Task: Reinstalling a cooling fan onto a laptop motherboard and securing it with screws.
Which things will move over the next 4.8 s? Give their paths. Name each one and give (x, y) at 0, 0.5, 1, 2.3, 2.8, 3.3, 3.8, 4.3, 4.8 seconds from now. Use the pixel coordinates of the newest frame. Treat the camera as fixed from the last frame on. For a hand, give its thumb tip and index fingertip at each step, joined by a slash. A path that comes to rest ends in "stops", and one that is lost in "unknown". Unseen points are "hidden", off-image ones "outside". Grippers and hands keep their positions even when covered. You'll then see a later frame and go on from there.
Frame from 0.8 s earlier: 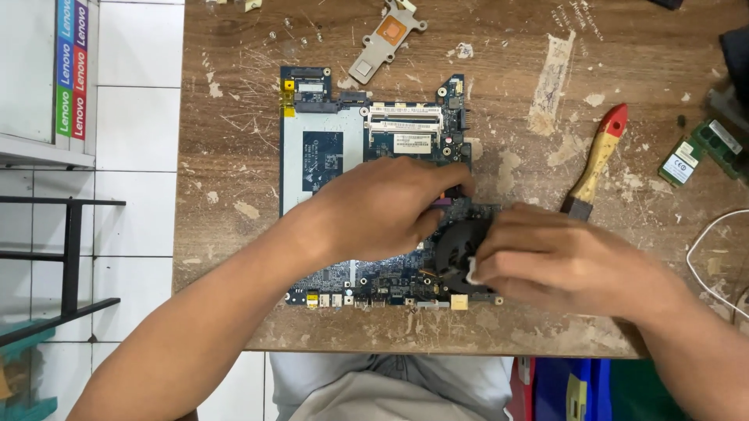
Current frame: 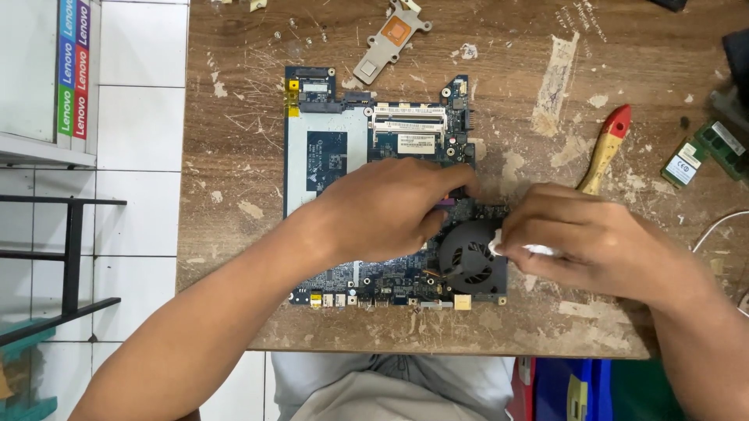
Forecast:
small white tissue wad: (497, 243) (481, 227) (461, 231) (513, 266) (506, 277) (494, 302) (506, 235) (507, 228) (505, 247)
left hand: (436, 213)/(463, 198) (434, 214)/(460, 203) (433, 215)/(457, 202) (441, 218)/(476, 199) stops
right hand: (505, 266)/(504, 262) (485, 241)/(487, 231) (468, 252)/(470, 243) (518, 273)/(556, 274) (519, 276)/(551, 292) (514, 300)/(531, 301) (519, 246)/(551, 256) (525, 229)/(550, 251) (517, 254)/(553, 265)

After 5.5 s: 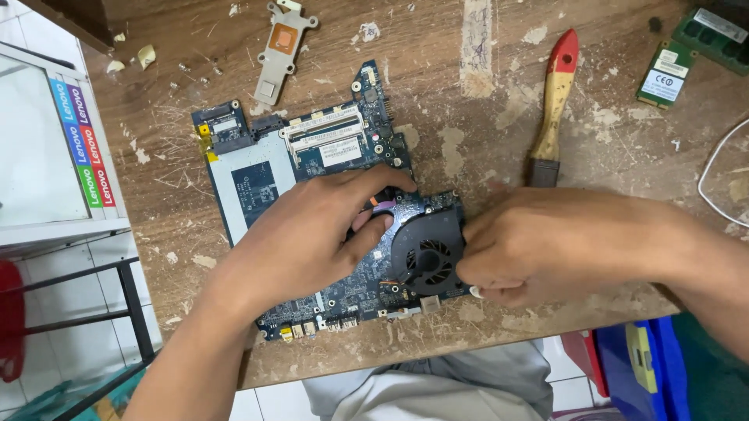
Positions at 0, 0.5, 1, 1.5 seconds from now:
small white tissue wad: (476, 291) (470, 305) (459, 305) (472, 298)
left hand: (386, 227)/(415, 191) (379, 225)/(407, 196) stops
right hand: (506, 278)/(523, 277) (484, 306)/(526, 300) (478, 321)/(493, 317) (485, 307)/(516, 309)

